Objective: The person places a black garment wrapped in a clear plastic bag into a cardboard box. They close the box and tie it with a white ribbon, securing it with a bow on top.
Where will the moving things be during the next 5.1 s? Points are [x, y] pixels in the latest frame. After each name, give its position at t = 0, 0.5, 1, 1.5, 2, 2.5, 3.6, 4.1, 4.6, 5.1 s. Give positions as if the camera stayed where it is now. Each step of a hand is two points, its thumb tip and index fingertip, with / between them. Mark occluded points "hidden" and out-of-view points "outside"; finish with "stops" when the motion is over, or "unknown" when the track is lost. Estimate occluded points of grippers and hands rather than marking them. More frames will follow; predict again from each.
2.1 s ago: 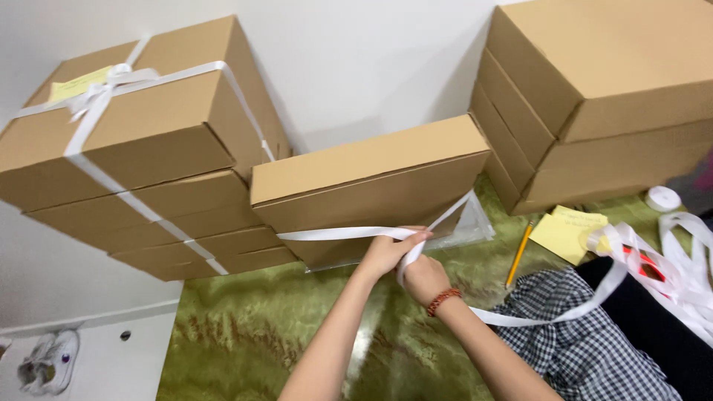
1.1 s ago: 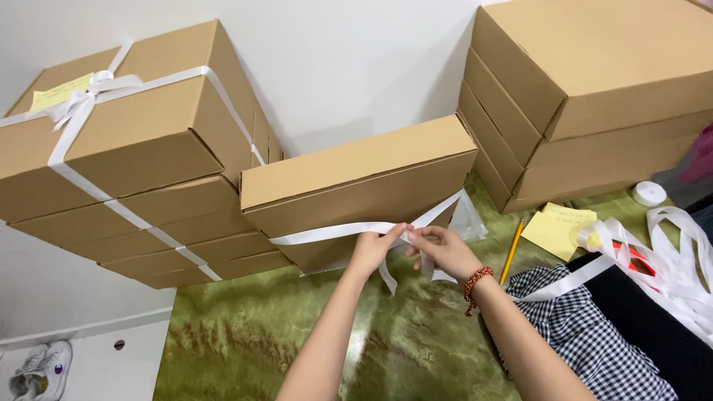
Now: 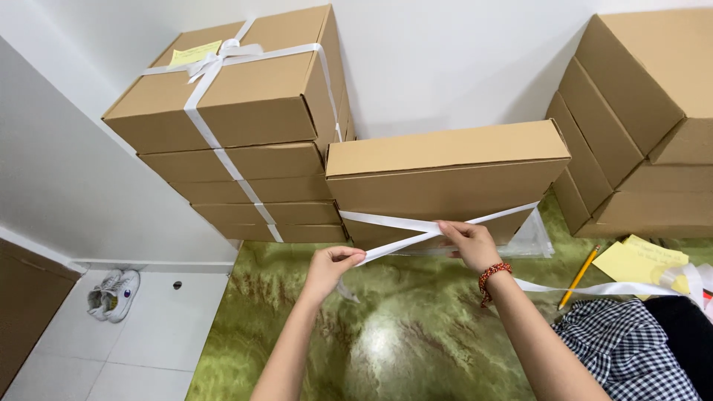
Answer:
white ribbon strip: [432, 229] [442, 233] [444, 232] [423, 232] [433, 230] [437, 235] [433, 227] [425, 222] [431, 212] [432, 225]
left hand: [364, 257]/[364, 249] [448, 250]/[438, 233] [433, 242]/[427, 243] [377, 252]/[375, 253] [440, 247]/[431, 223] [435, 254]/[433, 236] [412, 229]/[413, 232] [399, 217]/[403, 227] [440, 174]/[437, 190] [387, 208]/[386, 231]
right hand: [437, 224]/[437, 222] [444, 230]/[442, 230] [449, 232]/[446, 229] [434, 232]/[432, 227] [439, 231]/[435, 229] [442, 235]/[440, 235] [456, 232]/[457, 233] [437, 237]/[436, 239] [420, 241]/[419, 240] [451, 234]/[453, 231]

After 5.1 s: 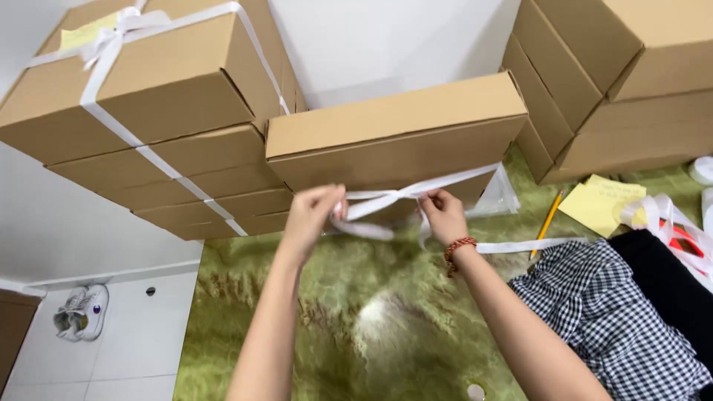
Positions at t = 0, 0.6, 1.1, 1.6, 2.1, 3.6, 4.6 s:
white ribbon strip: [398, 195] [397, 200] [406, 198] [413, 199] [397, 203] [398, 185] [397, 183]
left hand: [344, 186]/[347, 210] [334, 219]/[323, 240] [352, 235]/[347, 219] [403, 215]/[401, 193] [372, 208]/[378, 216] [404, 114]/[403, 132] [387, 106]/[389, 93]
right hand: [419, 199]/[421, 196] [426, 202]/[423, 202] [419, 197]/[419, 195] [421, 199]/[421, 197] [420, 205]/[420, 206] [391, 219]/[383, 222] [382, 225]/[377, 230]

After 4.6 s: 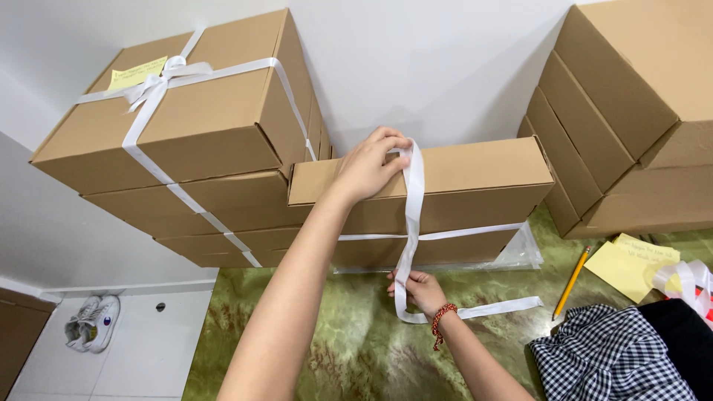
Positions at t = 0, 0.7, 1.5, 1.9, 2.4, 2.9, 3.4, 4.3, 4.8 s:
brown cardboard box: [423, 203] [423, 198] [423, 195] [423, 201] [418, 196] [435, 183] [381, 221] [377, 391] [396, 375]
white ribbon strip: [412, 234] [415, 227] [412, 226] [422, 231] [417, 226] [421, 233] [352, 277] [390, 349] [407, 369]
left hand: [406, 164]/[410, 151] [406, 147]/[396, 169] [408, 149]/[403, 157] [427, 225]/[403, 176] [411, 209]/[402, 163] [397, 197]/[380, 147] [280, 244]/[280, 197] outside/[357, 392] outside
right hand: [395, 272]/[389, 275] [398, 253]/[395, 263] [398, 253]/[393, 260] [399, 254]/[398, 265] [398, 264]/[398, 270] [444, 290]/[448, 287] [443, 301]/[435, 296] [411, 284]/[394, 279] [389, 301]/[384, 295]

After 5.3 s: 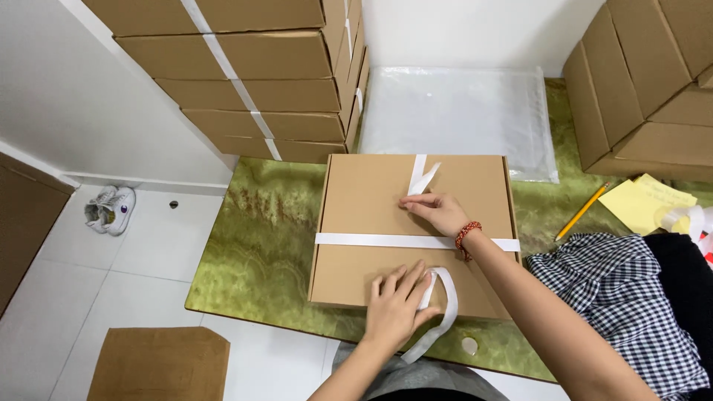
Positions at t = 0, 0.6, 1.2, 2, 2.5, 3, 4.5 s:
white ribbon strip: [421, 241] [414, 229] [402, 226] [407, 232] [411, 228] [411, 230] [419, 222]
left hand: [441, 307]/[428, 275] [417, 226]/[418, 216] [400, 195]/[396, 187] [405, 208]/[407, 207] [415, 200]/[414, 198] [416, 198]/[413, 195] [325, 232]/[327, 244]
right hand: [408, 205]/[402, 201] [417, 211]/[406, 201] [401, 217]/[403, 214] [410, 225]/[410, 224] [430, 239]/[423, 232] [409, 211]/[410, 212] [417, 199]/[414, 196]

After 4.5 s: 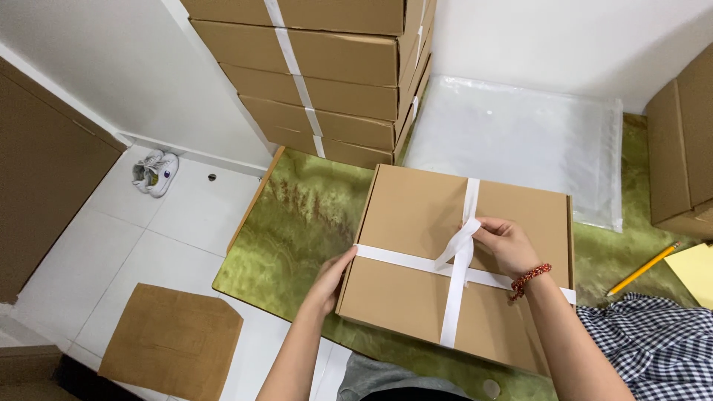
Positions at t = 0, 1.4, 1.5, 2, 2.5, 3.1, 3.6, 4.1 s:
left hand: [362, 244]/[360, 254] [369, 235]/[363, 246] [370, 232]/[364, 245] [372, 228]/[364, 237] [454, 248]/[457, 243] [469, 244]/[473, 236] [466, 257]/[466, 245] [475, 241]/[475, 239]
right hand: [464, 227]/[460, 222] [462, 230]/[460, 226] [463, 231]/[460, 227] [463, 234]/[461, 229] [465, 233]/[464, 228] [482, 233]/[476, 231] [467, 227]/[469, 226] [482, 239]/[479, 249]

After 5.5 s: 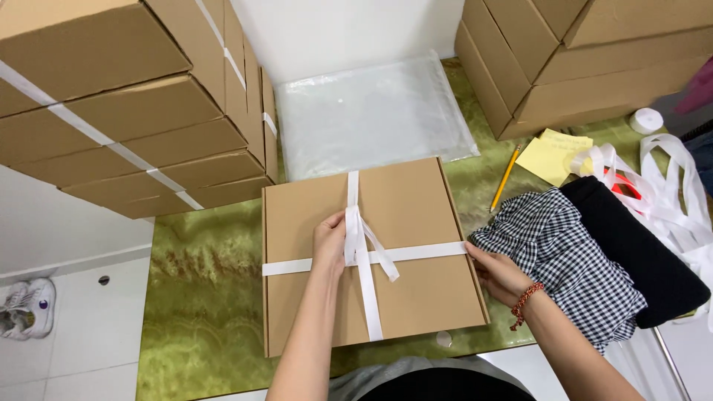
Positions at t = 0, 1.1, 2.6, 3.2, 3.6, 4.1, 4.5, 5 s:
brown cardboard box: [368, 256] [361, 247] [347, 246] stops
white ribbon strip: [359, 243] [351, 236] [331, 237] [339, 239] stops
left hand: [352, 210]/[353, 210] [347, 206]/[346, 206] [329, 207]/[330, 206] [336, 211]/[337, 209] [339, 207]/[339, 206] [340, 208]/[341, 208] stops
right hand: [464, 242]/[460, 256] [450, 223]/[454, 229] [441, 218]/[439, 209] [436, 224]/[431, 249] [435, 228]/[434, 249] [431, 220]/[427, 243] [427, 208]/[421, 236] [429, 207]/[435, 229]

